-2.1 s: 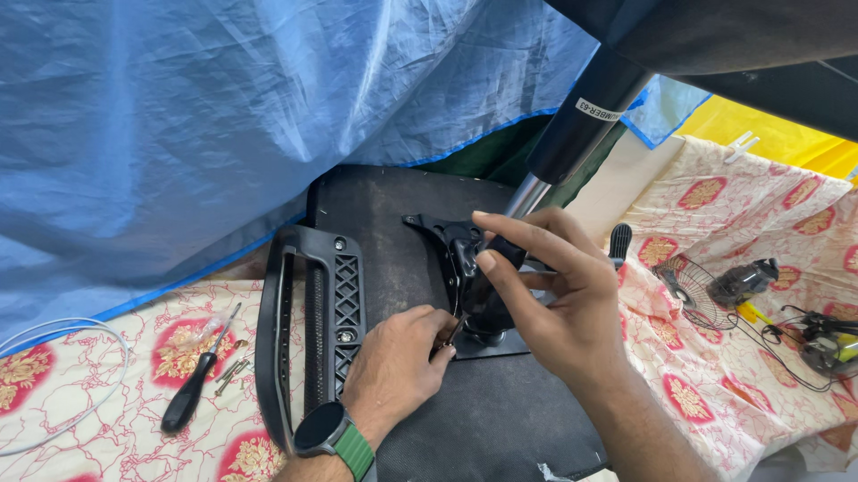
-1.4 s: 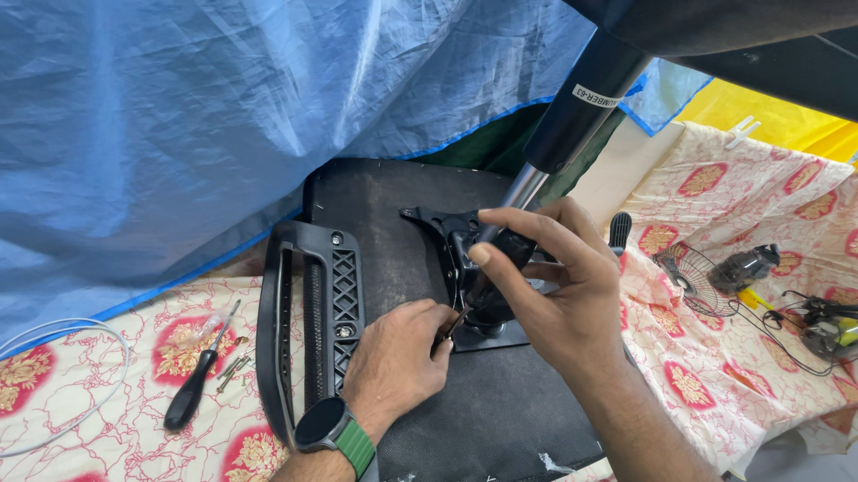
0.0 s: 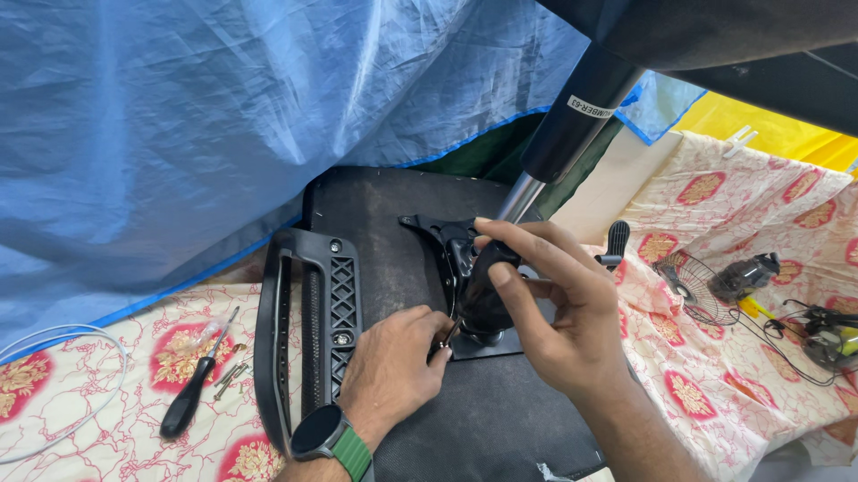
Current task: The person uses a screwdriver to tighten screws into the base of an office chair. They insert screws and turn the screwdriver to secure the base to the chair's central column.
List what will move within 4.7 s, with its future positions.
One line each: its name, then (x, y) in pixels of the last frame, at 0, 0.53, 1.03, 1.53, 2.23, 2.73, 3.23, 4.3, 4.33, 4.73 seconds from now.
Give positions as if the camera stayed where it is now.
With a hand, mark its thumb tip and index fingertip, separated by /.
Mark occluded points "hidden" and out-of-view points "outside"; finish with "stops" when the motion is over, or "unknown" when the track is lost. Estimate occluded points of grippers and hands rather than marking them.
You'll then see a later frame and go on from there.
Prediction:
large black-handled screwdriver: (475, 289) (474, 292) (475, 296) (467, 291) (456, 284) (453, 286) (459, 298) (481, 294) (481, 291) (477, 297)
right hand: (493, 272)/(487, 224) (490, 273)/(488, 223) (489, 277)/(491, 230) (502, 274)/(488, 224) (487, 259)/(467, 208) (464, 270)/(456, 226) (480, 296)/(467, 248) (515, 272)/(505, 226) (517, 272)/(507, 226) (520, 286)/(510, 236)

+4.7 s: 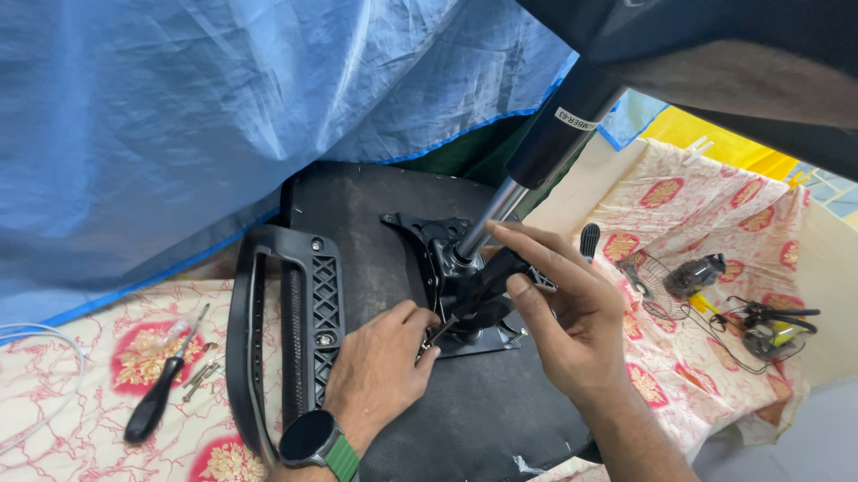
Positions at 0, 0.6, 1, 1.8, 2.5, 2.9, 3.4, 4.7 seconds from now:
right hand: (514, 290)/(506, 241) (483, 278)/(485, 232) (507, 273)/(498, 214) (469, 260)/(474, 222) (507, 282)/(491, 232) (488, 268)/(489, 228) (487, 269)/(480, 222) (457, 319)/(454, 262)

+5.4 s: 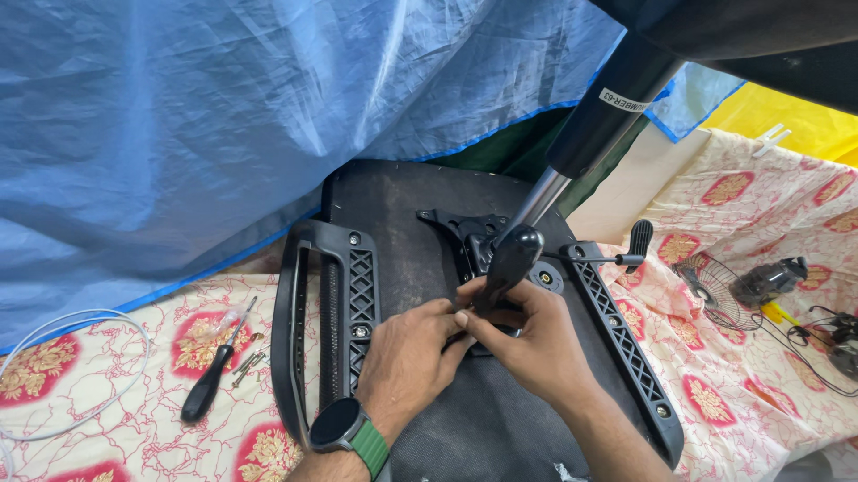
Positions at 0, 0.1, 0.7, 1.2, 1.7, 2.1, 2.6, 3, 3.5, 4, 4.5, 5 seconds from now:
large black-handled screwdriver: (492, 289) (492, 289) (473, 283) (493, 290) (489, 284) (487, 282) (500, 284) (487, 280) (482, 279) (487, 287) (490, 282) (489, 277)
right hand: (462, 315)/(461, 290) (468, 319)/(463, 289) (456, 314)/(461, 309) (469, 320)/(476, 314) (469, 323)/(462, 318) (466, 323)/(471, 319) (464, 321)/(478, 329) (464, 320)/(464, 322) (460, 323)/(462, 314) (461, 324)/(474, 330) (463, 319)/(479, 328) (469, 317)/(477, 322)

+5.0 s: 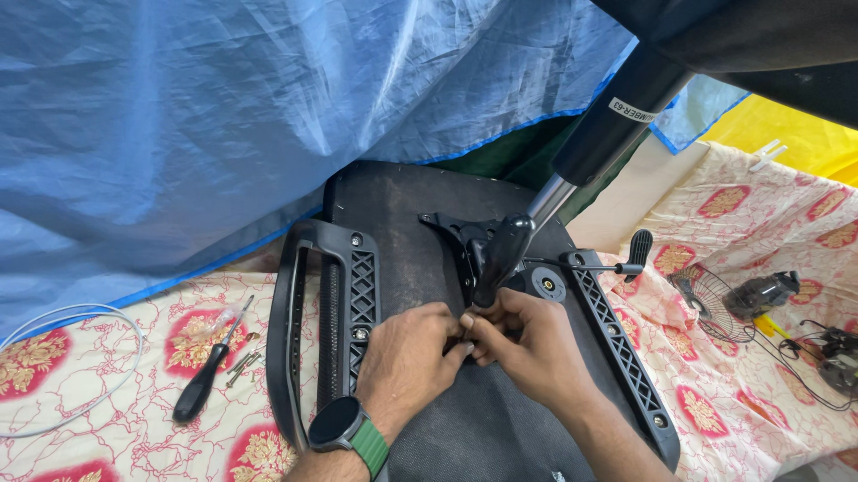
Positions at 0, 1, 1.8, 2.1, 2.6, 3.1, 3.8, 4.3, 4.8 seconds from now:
large black-handled screwdriver: (491, 281) (495, 295) (511, 298) (504, 284) (502, 283) stops
left hand: (469, 349)/(459, 347) (475, 354)/(460, 343) (480, 347)/(468, 342) (475, 347)/(465, 345) (478, 346)/(465, 349) (478, 347)/(465, 343) (479, 345)/(473, 336) (480, 346)/(465, 341) (482, 349)/(463, 345)
right hand: (470, 321)/(477, 326) (479, 312)/(491, 296) (480, 302)/(500, 312) (491, 298)/(486, 276) (483, 295)/(479, 260) (464, 293)/(479, 289) (468, 301)/(472, 276) (466, 296)/(490, 290) (468, 300)/(486, 287)

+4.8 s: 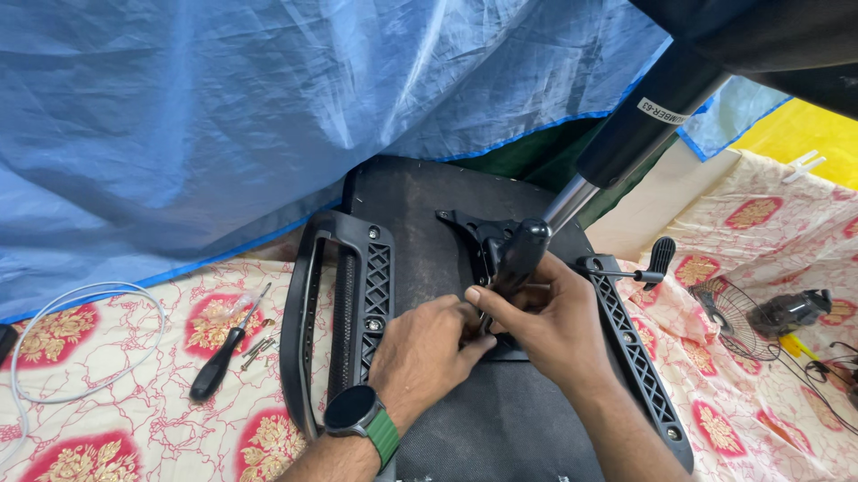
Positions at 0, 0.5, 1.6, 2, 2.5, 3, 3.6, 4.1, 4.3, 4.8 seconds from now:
left hand: (489, 346)/(470, 341) (484, 343)/(474, 336) (482, 346)/(469, 335) (480, 347)/(470, 336) (479, 343)/(467, 340) (476, 342)/(465, 336) (481, 335)/(470, 328) (483, 333)/(476, 326) (481, 335)/(476, 327) (469, 337)/(480, 324)
right hand: (477, 295)/(496, 284) (486, 295)/(482, 272) (481, 296)/(498, 290) (485, 302)/(496, 290) (491, 293)/(487, 276) (490, 289)/(485, 251) (472, 296)/(475, 268) (474, 300)/(497, 286) (498, 295)/(501, 239) (523, 278)/(548, 218)

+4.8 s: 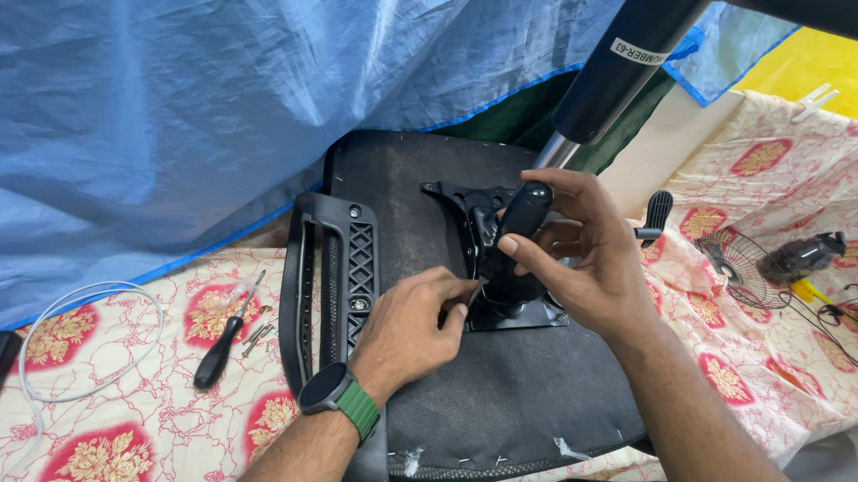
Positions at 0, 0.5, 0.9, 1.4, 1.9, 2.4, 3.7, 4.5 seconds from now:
large black-handled screwdriver: (504, 248) (505, 255) (514, 257) (634, 228) (659, 261) (656, 251) (653, 258) (651, 255)
silver screw: (480, 284) (477, 296) (456, 320) stops
silver screw: hidden hidden (569, 309) (569, 309) (569, 309) (569, 309) (578, 326) (561, 305)
left hand: (460, 310)/(471, 296) (474, 309)/(473, 299) (442, 307)/(457, 292) (452, 303)/(450, 300) (450, 306)/(450, 299) (467, 303)/(457, 295) (579, 328)/(569, 321) (565, 306)/(557, 293)
right hand: (507, 245)/(530, 179) (512, 238)/(531, 163) (533, 217)/(536, 158) (694, 176)/(713, 134) (709, 202)/(737, 168) (693, 203)/(707, 160) (685, 215)/(694, 175) (682, 216)/(691, 176)

